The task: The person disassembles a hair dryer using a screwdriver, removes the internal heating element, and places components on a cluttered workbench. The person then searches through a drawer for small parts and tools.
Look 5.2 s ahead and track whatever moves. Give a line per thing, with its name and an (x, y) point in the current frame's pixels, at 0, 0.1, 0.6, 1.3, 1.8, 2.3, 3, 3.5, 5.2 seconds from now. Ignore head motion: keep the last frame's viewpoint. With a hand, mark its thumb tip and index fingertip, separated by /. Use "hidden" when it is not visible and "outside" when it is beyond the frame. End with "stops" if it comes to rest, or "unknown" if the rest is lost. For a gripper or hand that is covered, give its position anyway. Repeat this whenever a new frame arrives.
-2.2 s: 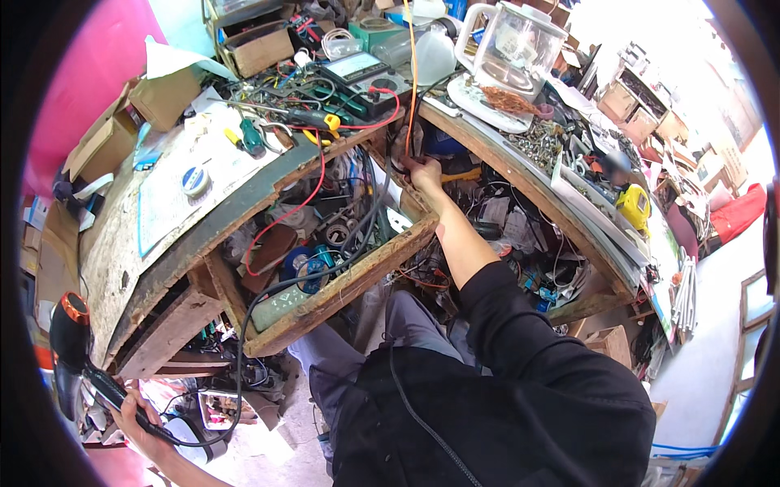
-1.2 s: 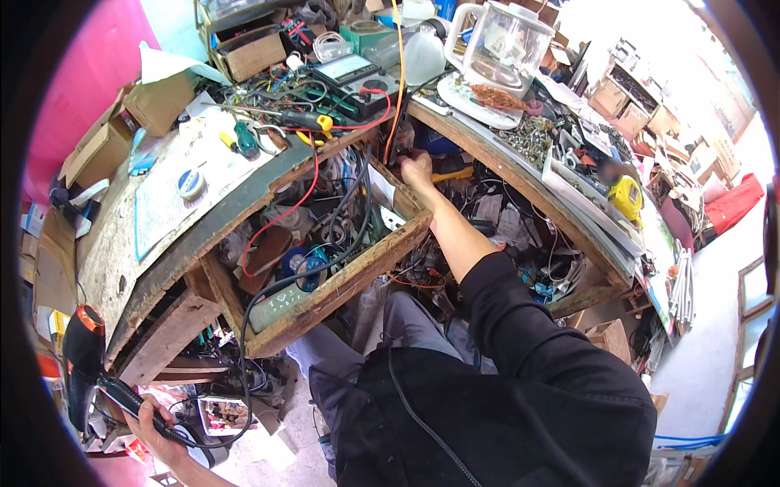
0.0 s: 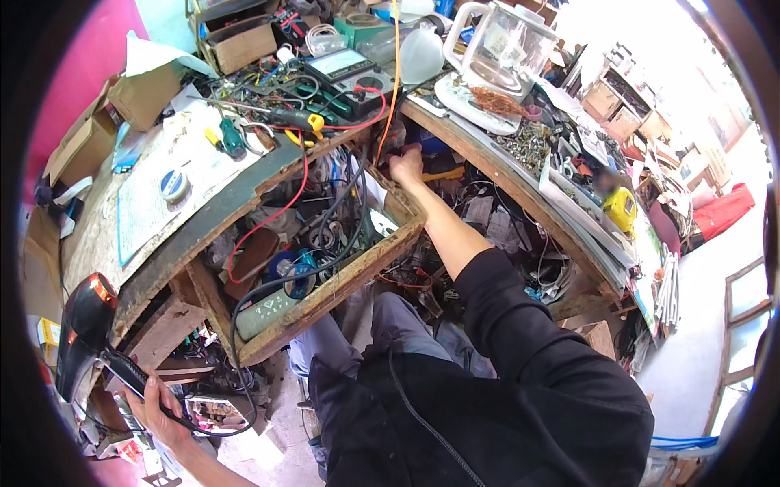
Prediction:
black and orange hair dryer: (88, 331) (88, 333) (75, 308) (80, 310) (88, 324) (86, 329) (79, 339) (76, 333) (80, 364)
left hand: (146, 377)/(133, 359) (146, 374)/(133, 357) (129, 352)/(126, 341) (144, 362)/(137, 353) (128, 367)/(138, 346) (135, 376)/(133, 347) (136, 382)/(126, 351) (138, 387)/(123, 348) (117, 396)/(128, 372)
right hand: (388, 157)/(406, 151) (392, 155)/(406, 149) (394, 155)/(407, 151) (389, 145)/(393, 146) (410, 130)/(411, 128) (408, 130)/(410, 125) (401, 132)/(403, 127) (404, 130)/(405, 126) (399, 132)/(401, 132)

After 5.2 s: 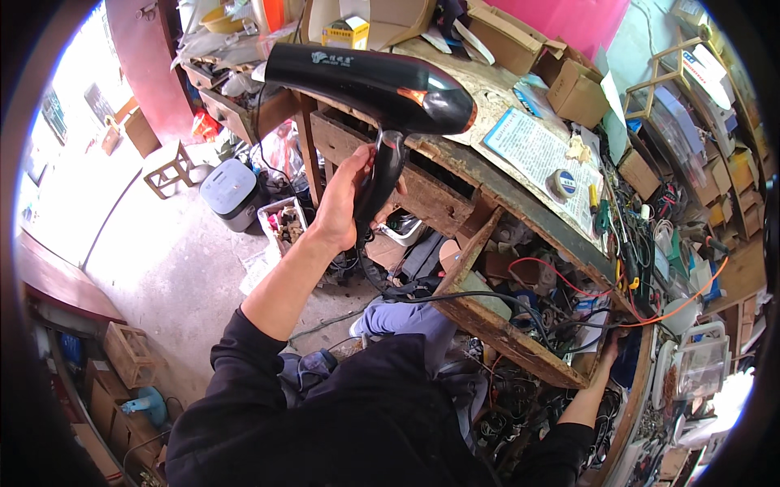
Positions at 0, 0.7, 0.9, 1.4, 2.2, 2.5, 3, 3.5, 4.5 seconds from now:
black and orange hair dryer: (380, 91) (343, 97) (378, 90) (510, 162) (568, 181) (602, 166) (612, 80) outside outside
left hand: (360, 146)/(392, 160) (348, 168)/(349, 162) (375, 181)/(369, 150) (446, 235)/(460, 196) (545, 281)/(556, 234) (578, 266)/(578, 224) (574, 95)/(568, 80) outside (241, 48)/(231, 27)
right hand: (611, 323)/(608, 323) (621, 358)/(608, 353) (628, 388)/(619, 381) (562, 333)/(558, 317) (570, 262)/(581, 254) (608, 252)/(602, 237) (560, 321)/(562, 313) (642, 251)/(633, 249) (436, 150)/(441, 145)

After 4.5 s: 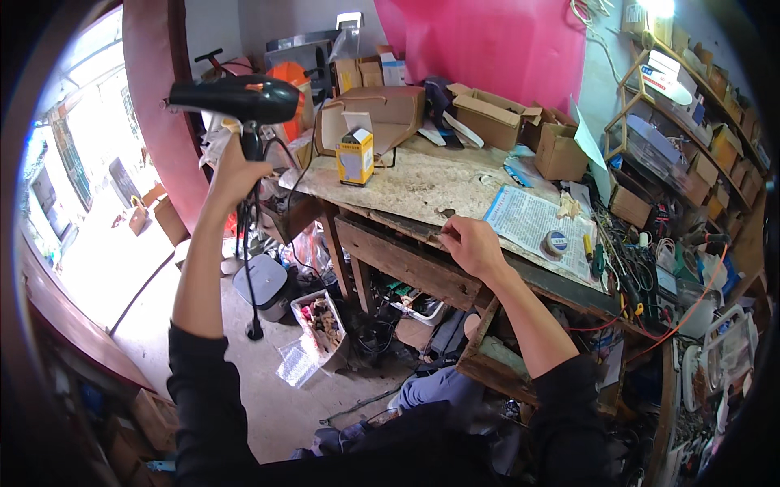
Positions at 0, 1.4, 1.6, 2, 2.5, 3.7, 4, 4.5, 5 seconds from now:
black and orange hair dryer: (241, 100) (395, 112) (405, 113) (398, 123) (405, 124) (405, 124) (405, 124) (414, 118) hidden
brown paper bag: (369, 119) (369, 119) (369, 119) (369, 119) (369, 119) (369, 119) (369, 119) (397, 111) (393, 106)
left hand: (275, 164)/(263, 144) (358, 121)/(356, 117) (367, 123)/(365, 114) (372, 145)/(368, 129) (327, 193)/(324, 153) (374, 158)/(377, 121) (360, 150)/(374, 143) (363, 120)/(375, 109) (365, 50)/(369, 36)
right hand: (445, 239)/(449, 233) (431, 249)/(437, 236) stops

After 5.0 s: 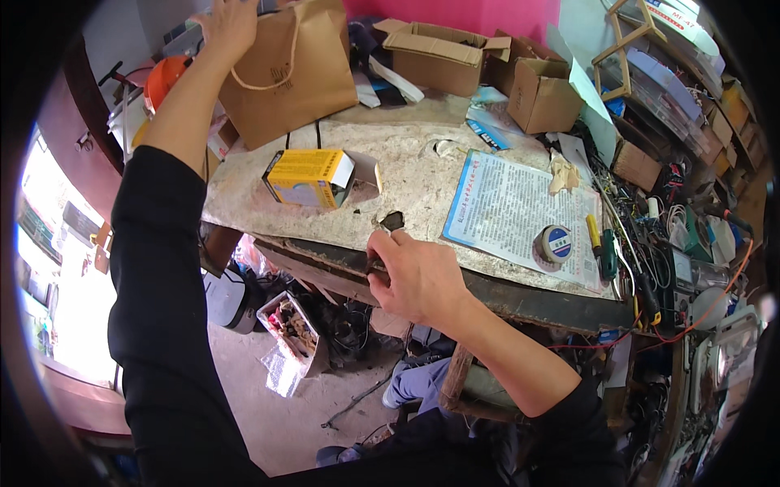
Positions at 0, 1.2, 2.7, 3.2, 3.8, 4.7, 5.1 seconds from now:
tape roll with blue and white label: (553, 245) (553, 245) (550, 266) (535, 292) (533, 301) (538, 320) (552, 336)
left hand: (237, 14)/outside (540, 254)/(542, 190) (552, 301)/(546, 228) (532, 307)/(557, 269) (531, 304)/(550, 282) (541, 328)/(554, 301) (536, 333)/(552, 308)
right hand: (377, 277)/(383, 256) (549, 340)/(554, 337) (581, 278)/(568, 260) (553, 320)/(556, 286) (543, 337)/(557, 308) (552, 350)/(562, 328) (560, 364)/(573, 342)

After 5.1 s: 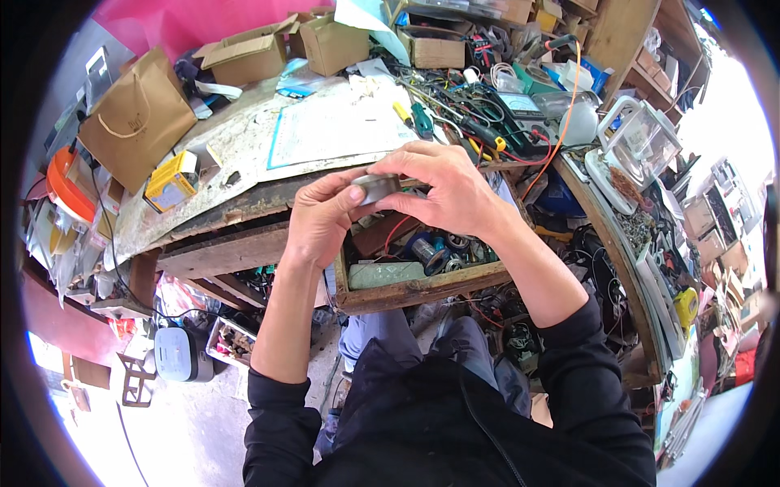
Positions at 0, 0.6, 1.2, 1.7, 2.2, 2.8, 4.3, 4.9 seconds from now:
tape roll with blue and white label: (375, 187) (377, 190) (503, 70) hidden hidden hidden hidden hidden
blue spool of solder wire: (425, 252) (425, 252) (425, 252) (425, 252) (425, 252) (425, 252) (425, 257) (449, 336)
left hand: (352, 187)/(364, 167) (367, 208)/(365, 178) (356, 158)/(329, 123) (350, 163)/(339, 151) (351, 161)/(342, 156) (350, 152)/(337, 157) (417, 198)/(420, 205) (446, 290)/(451, 284)
right hand: (388, 201)/(379, 173) (391, 204)/(387, 171) (512, 76)/(519, 70) (541, 70)/(544, 70) (511, 78)/(513, 76) (400, 120)/(406, 122) (446, 286)/(438, 209) (473, 360)/(475, 303)

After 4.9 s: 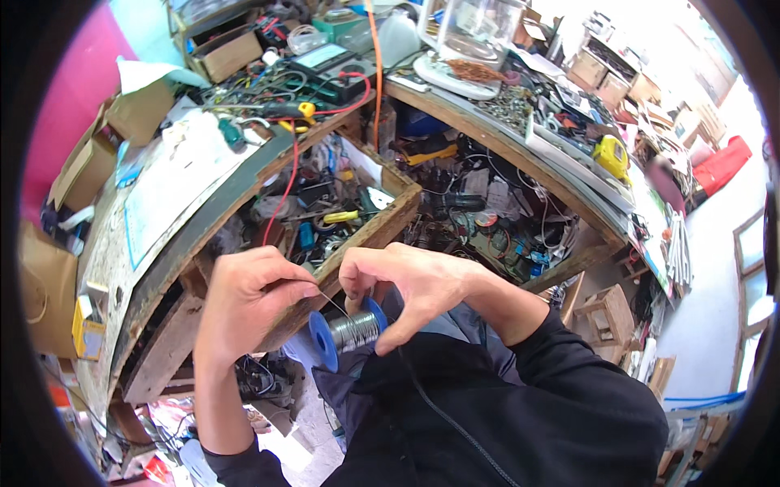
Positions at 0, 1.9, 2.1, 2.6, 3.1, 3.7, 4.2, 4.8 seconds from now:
black and yellow screwdriver: (288, 111) (288, 111) (288, 111) (288, 111) (288, 111) (288, 111) (283, 110) (264, 112)
left hand: (314, 292)/(315, 284) (362, 266)/(353, 248) (371, 258)/(361, 245) (371, 242)/(364, 233) (375, 244)/(368, 227) outside (275, 287)/(264, 278) (258, 284)/(258, 283)
right hand: (384, 345)/(352, 287) (399, 161)/(389, 156) (400, 156)/(391, 152) (440, 152)/(439, 147) (408, 187)/(405, 181) (349, 223)/(341, 220) (300, 115)/(296, 104) (258, 102)/(252, 98)

